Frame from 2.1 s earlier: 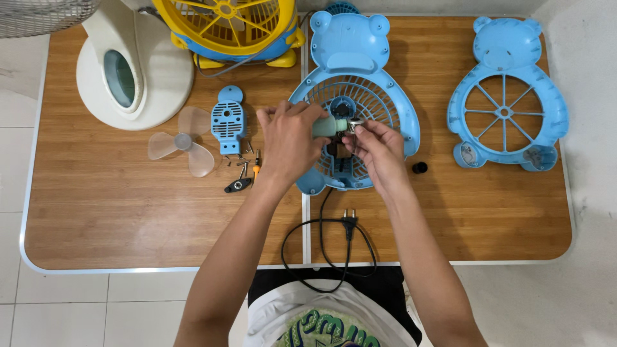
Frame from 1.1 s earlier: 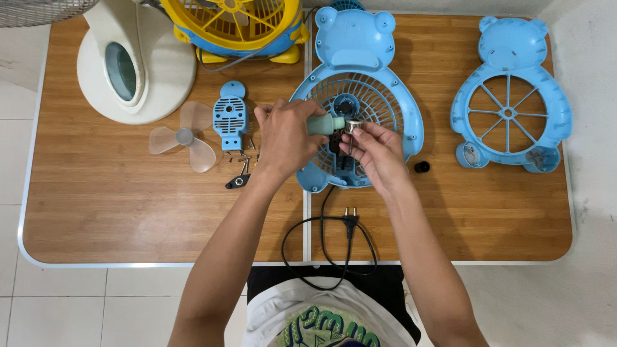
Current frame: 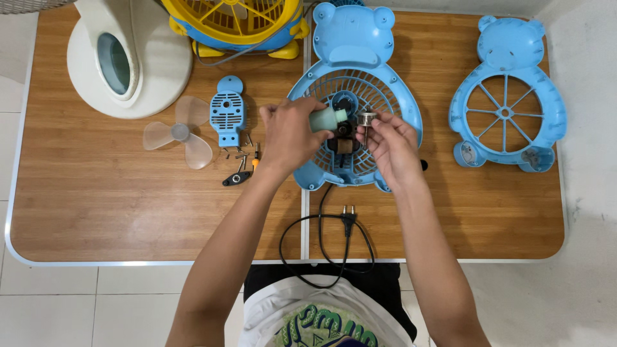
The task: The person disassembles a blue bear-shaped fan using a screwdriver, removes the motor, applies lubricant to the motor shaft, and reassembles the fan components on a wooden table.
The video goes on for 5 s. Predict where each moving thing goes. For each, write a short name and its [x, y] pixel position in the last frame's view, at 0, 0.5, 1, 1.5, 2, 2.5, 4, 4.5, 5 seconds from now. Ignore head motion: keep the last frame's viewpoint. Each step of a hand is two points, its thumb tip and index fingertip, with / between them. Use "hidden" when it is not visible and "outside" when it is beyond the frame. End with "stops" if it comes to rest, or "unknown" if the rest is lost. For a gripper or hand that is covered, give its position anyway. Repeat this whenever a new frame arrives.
small pale green lubricant bottle: [325, 120] [330, 117] [325, 108] [324, 107] [317, 114] [271, 132] [403, 150] [499, 167] [466, 178]
metal motor rotor with shaft: [367, 120] [373, 115] [366, 123] [363, 124] [350, 118] [308, 127] [431, 139] [504, 172] [476, 185]
left hand: [332, 137]/[324, 111] [335, 135]/[324, 111] [336, 125]/[318, 101] [337, 123]/[318, 102] [330, 129]/[315, 104] [287, 141]/[269, 117] [407, 160]/[395, 125] [490, 177]/[496, 145] [454, 188]/[465, 163]
right hand: [375, 120]/[371, 113] [371, 122]/[374, 110] [366, 131]/[364, 115] [364, 134]/[361, 116] [346, 128]/[344, 105] [305, 138]/[303, 117] [422, 143]/[433, 127] [491, 174]/[511, 162] [466, 187]/[483, 178]

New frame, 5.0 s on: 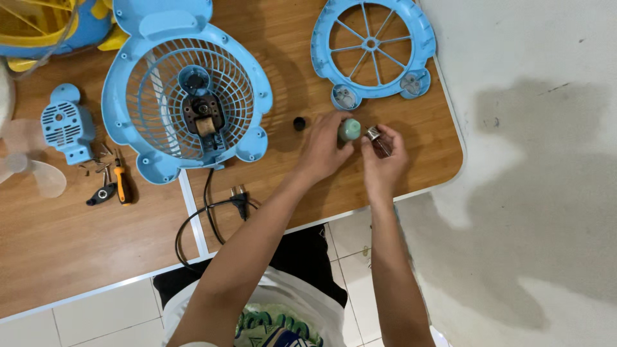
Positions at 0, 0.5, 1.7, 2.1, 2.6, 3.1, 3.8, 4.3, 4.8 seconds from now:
small pale green lubricant bottle: [349, 130] [355, 134] [355, 134] [358, 137] [358, 135] [387, 138] [381, 140] [376, 142] [376, 142]
metal motor rotor with shaft: [374, 135] [378, 138] [380, 132] [377, 131] [382, 133] [427, 137] [346, 104] [188, 96] [186, 111]
small black bottle cap: [299, 123] hidden [364, 129] [365, 133] [362, 130] [393, 133] [389, 135] stops
left hand: [349, 144]/[349, 116] [313, 146]/[319, 115] [365, 137]/[367, 119] [364, 144]/[373, 125] [360, 146]/[362, 119] [388, 150]/[394, 124] [335, 126]/[344, 88] [193, 115]/[174, 89] [196, 125]/[183, 103]
right hand: [365, 140]/[378, 127] [370, 142]/[383, 129] [366, 144]/[384, 122] [363, 143]/[378, 120] [374, 140]/[386, 123] [420, 145]/[437, 130] [340, 112]/[350, 88] [197, 94]/[196, 89] [188, 108]/[186, 102]

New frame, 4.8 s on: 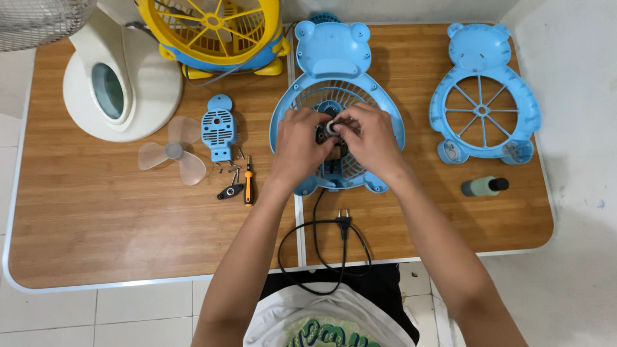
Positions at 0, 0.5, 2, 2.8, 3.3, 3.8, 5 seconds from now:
metal motor rotor with shaft: [332, 128] [331, 131] [330, 135] [335, 137] [336, 140] hidden hidden
left hand: [333, 140]/[330, 120] [321, 145]/[325, 120] [320, 139]/[325, 126] [328, 140]/[333, 132] [326, 143]/[329, 138] [330, 142]/[329, 138] [328, 137]/[329, 134]
right hand: [336, 126]/[336, 121] [337, 130]/[335, 126] [338, 139]/[334, 132] [341, 144]/[338, 133] stops

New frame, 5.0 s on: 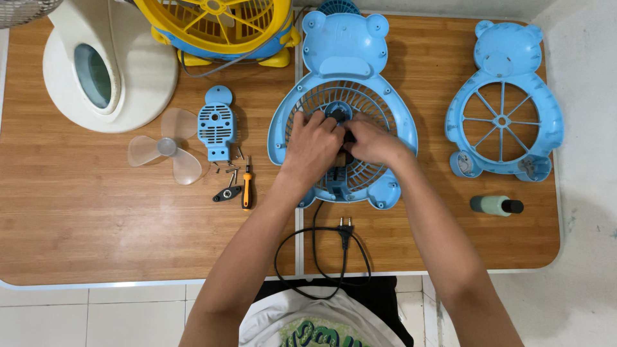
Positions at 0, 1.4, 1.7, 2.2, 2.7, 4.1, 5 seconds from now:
left hand: [334, 138]/[335, 135] [331, 142]/[338, 139] [334, 140]/[336, 137] [336, 141]/[338, 140] [334, 137]/[336, 137] [315, 144]/[320, 134] [309, 150]/[317, 135]
right hand: [345, 147]/[341, 129] [354, 145]/[348, 134] [352, 147]/[348, 134] [353, 149]/[348, 133] [353, 149]/[349, 134] [336, 138]/[335, 131] [346, 136]/[346, 129]

